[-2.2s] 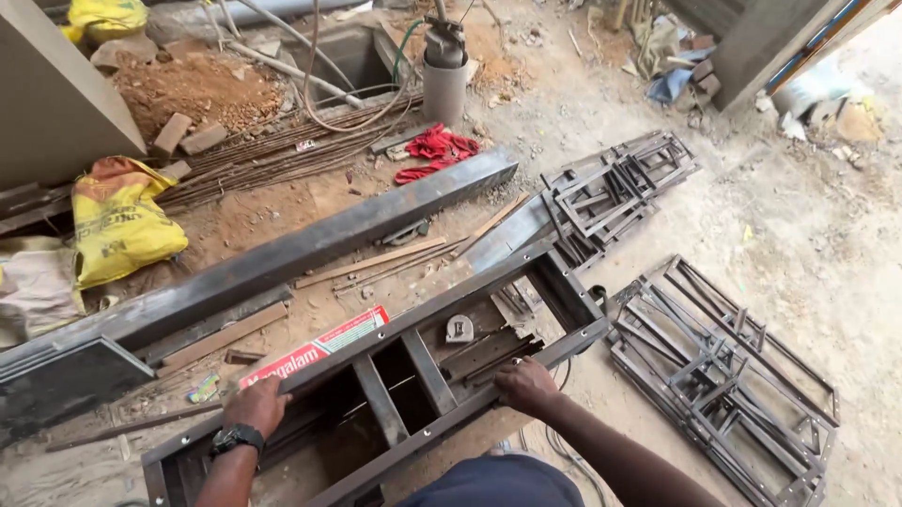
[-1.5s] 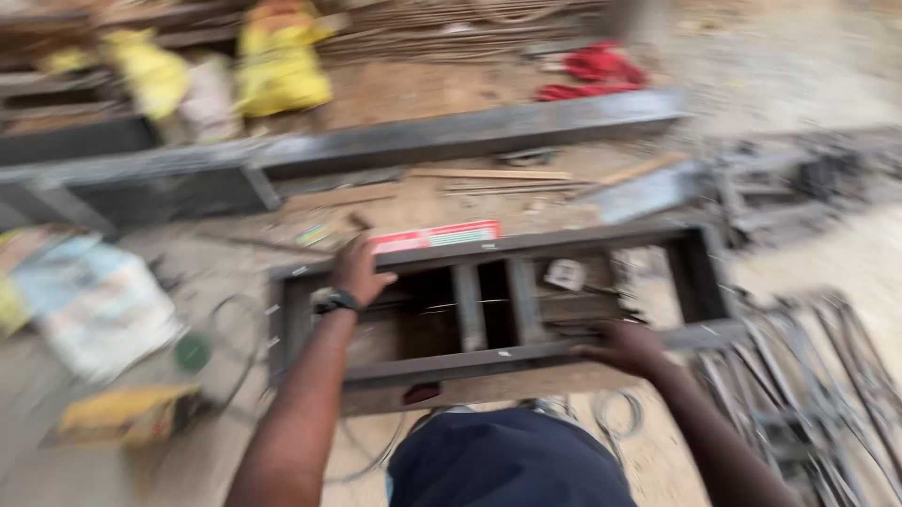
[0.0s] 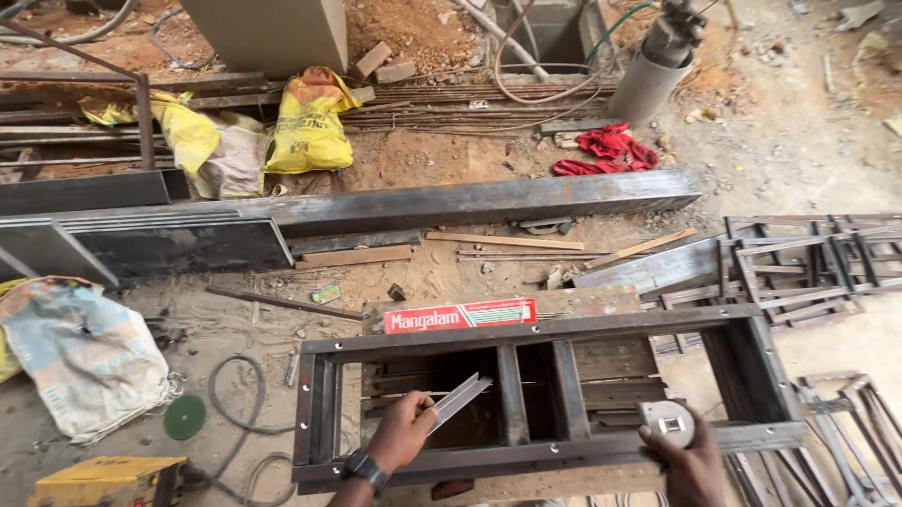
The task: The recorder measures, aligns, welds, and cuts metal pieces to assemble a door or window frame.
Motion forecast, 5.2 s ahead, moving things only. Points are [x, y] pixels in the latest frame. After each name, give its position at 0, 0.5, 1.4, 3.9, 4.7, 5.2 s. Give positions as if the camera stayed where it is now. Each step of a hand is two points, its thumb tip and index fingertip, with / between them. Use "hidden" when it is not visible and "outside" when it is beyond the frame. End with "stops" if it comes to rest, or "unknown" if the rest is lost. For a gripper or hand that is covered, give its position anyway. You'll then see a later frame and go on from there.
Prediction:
silver tape measure: [667, 424] hidden hidden [787, 410] [605, 329] [608, 331]
short steel angle piece: [454, 403] [514, 403] [541, 396] [519, 375] [513, 383] [518, 388]
left hand: [434, 410]/[431, 407] [483, 424]/[486, 414] [551, 452]/[524, 408] [531, 404]/[512, 403] [527, 409]/[509, 405] [528, 411]/[505, 398]
right hand: [649, 431]/[675, 404] [559, 428]/[565, 403] [545, 406]/[544, 394] [780, 398]/[761, 379] [591, 339]/[590, 330] [592, 339]/[592, 332]

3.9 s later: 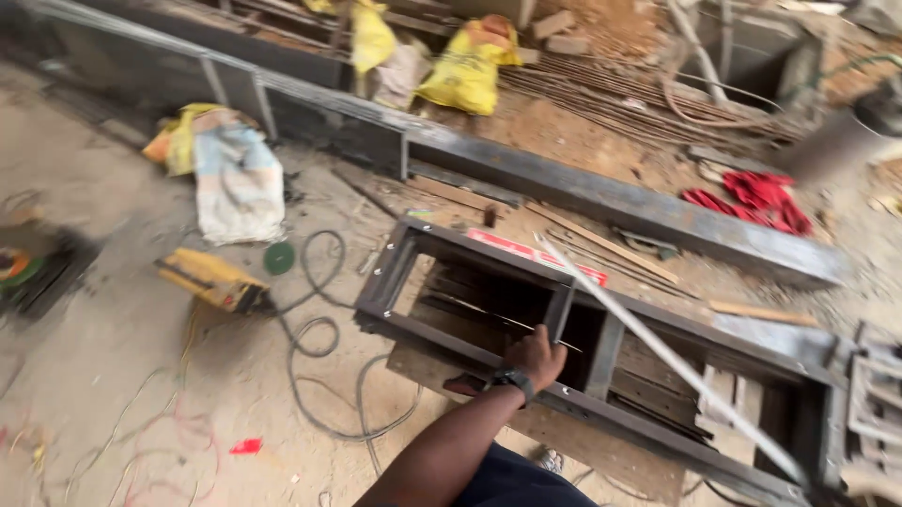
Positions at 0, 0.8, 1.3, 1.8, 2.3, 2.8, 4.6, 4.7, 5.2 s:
silver tape measure: [809, 487] [658, 311] [659, 315] [657, 315] [657, 316] [666, 318] outside outside [621, 304]
right hand: [808, 477]/[797, 452] [639, 316]/[642, 311] [640, 319]/[643, 314] [640, 318]/[643, 315] [640, 317]/[642, 315] [644, 323]/[648, 313] outside outside/[756, 502] [604, 305]/[609, 300]

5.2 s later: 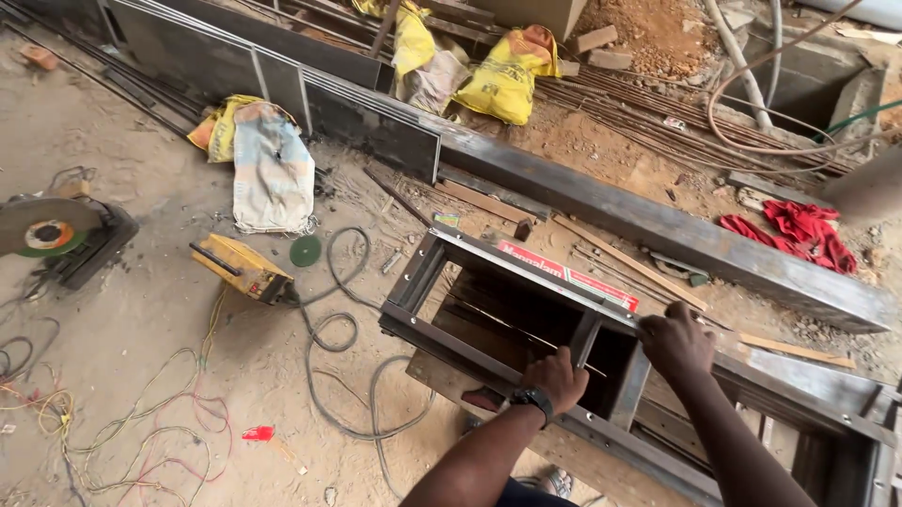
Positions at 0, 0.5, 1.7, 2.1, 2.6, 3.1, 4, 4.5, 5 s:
silver tape measure: [654, 331] [676, 334] [677, 335] [677, 334] [676, 333] [675, 334] [665, 435] [688, 396] [688, 396]
right hand: [637, 331]/[642, 326] [655, 337]/[655, 333] [655, 339]/[658, 337] [656, 338]/[658, 336] [655, 340]/[658, 336] [655, 339]/[657, 336] [672, 423]/[676, 410] outside outside

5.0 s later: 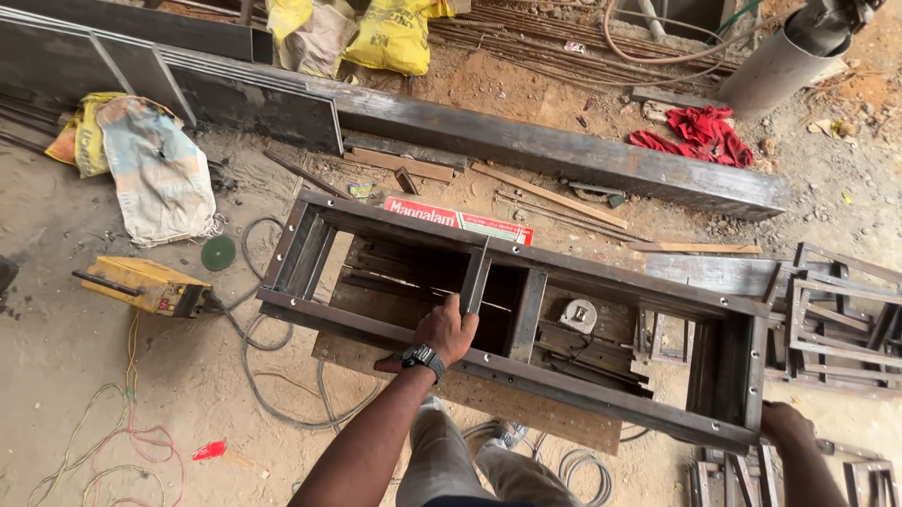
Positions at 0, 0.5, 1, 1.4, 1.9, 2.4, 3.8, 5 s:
welding electrode holder with rod and cable: hidden hidden hidden hidden [685, 427] [637, 426] [623, 429] [615, 422]

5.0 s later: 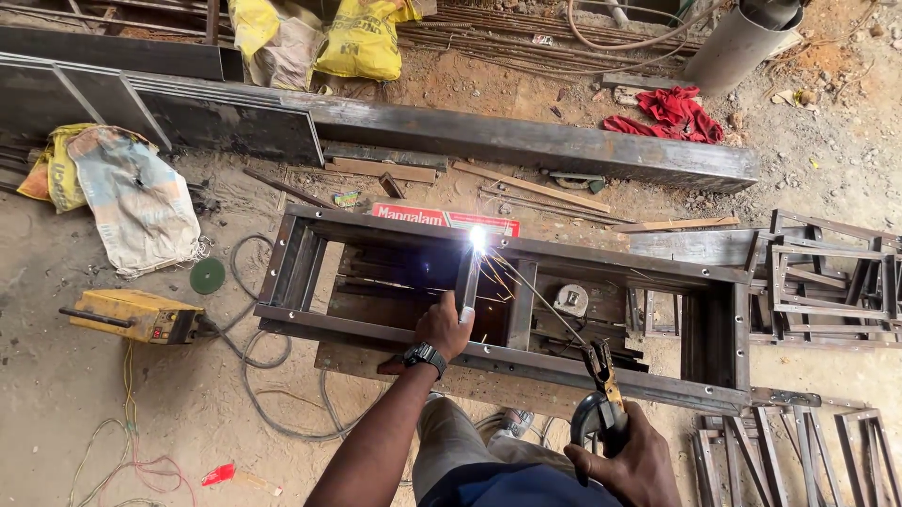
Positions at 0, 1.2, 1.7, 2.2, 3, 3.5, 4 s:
welding electrode holder with rod and cable: [609, 401] [608, 400] [703, 377] [696, 230] [666, 261] stops
right hand: [569, 445]/[611, 416] [567, 442]/[614, 407] [645, 406]/[678, 386] [670, 261]/[695, 254] [534, 284]/[550, 278] [452, 271]/[470, 285] [452, 275]/[476, 277]

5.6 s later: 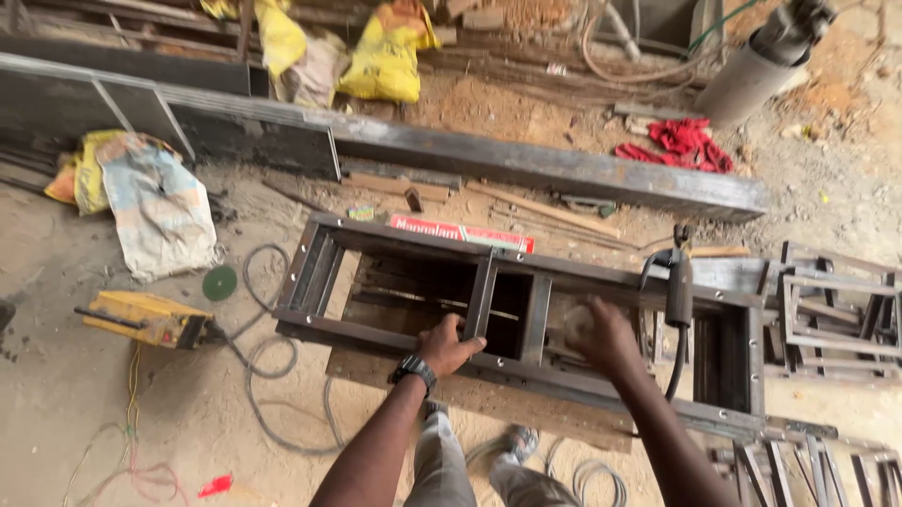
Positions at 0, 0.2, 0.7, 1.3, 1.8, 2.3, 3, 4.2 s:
silver tape measure: [578, 324] [577, 338] [574, 374] [570, 419] [596, 457] [558, 369] [507, 250] [556, 287]
left hand: [482, 340]/[462, 323] [471, 320]/[462, 332] [457, 336]/[467, 323] [460, 342]/[466, 324] [464, 346]/[467, 322] stops
right hand: [568, 337]/[577, 307] [559, 377]/[572, 344] outside/[595, 492] [563, 415]/[584, 399] [590, 458]/[598, 433] [711, 437]/[720, 421] [499, 257]/[501, 252] [548, 296]/[549, 286]

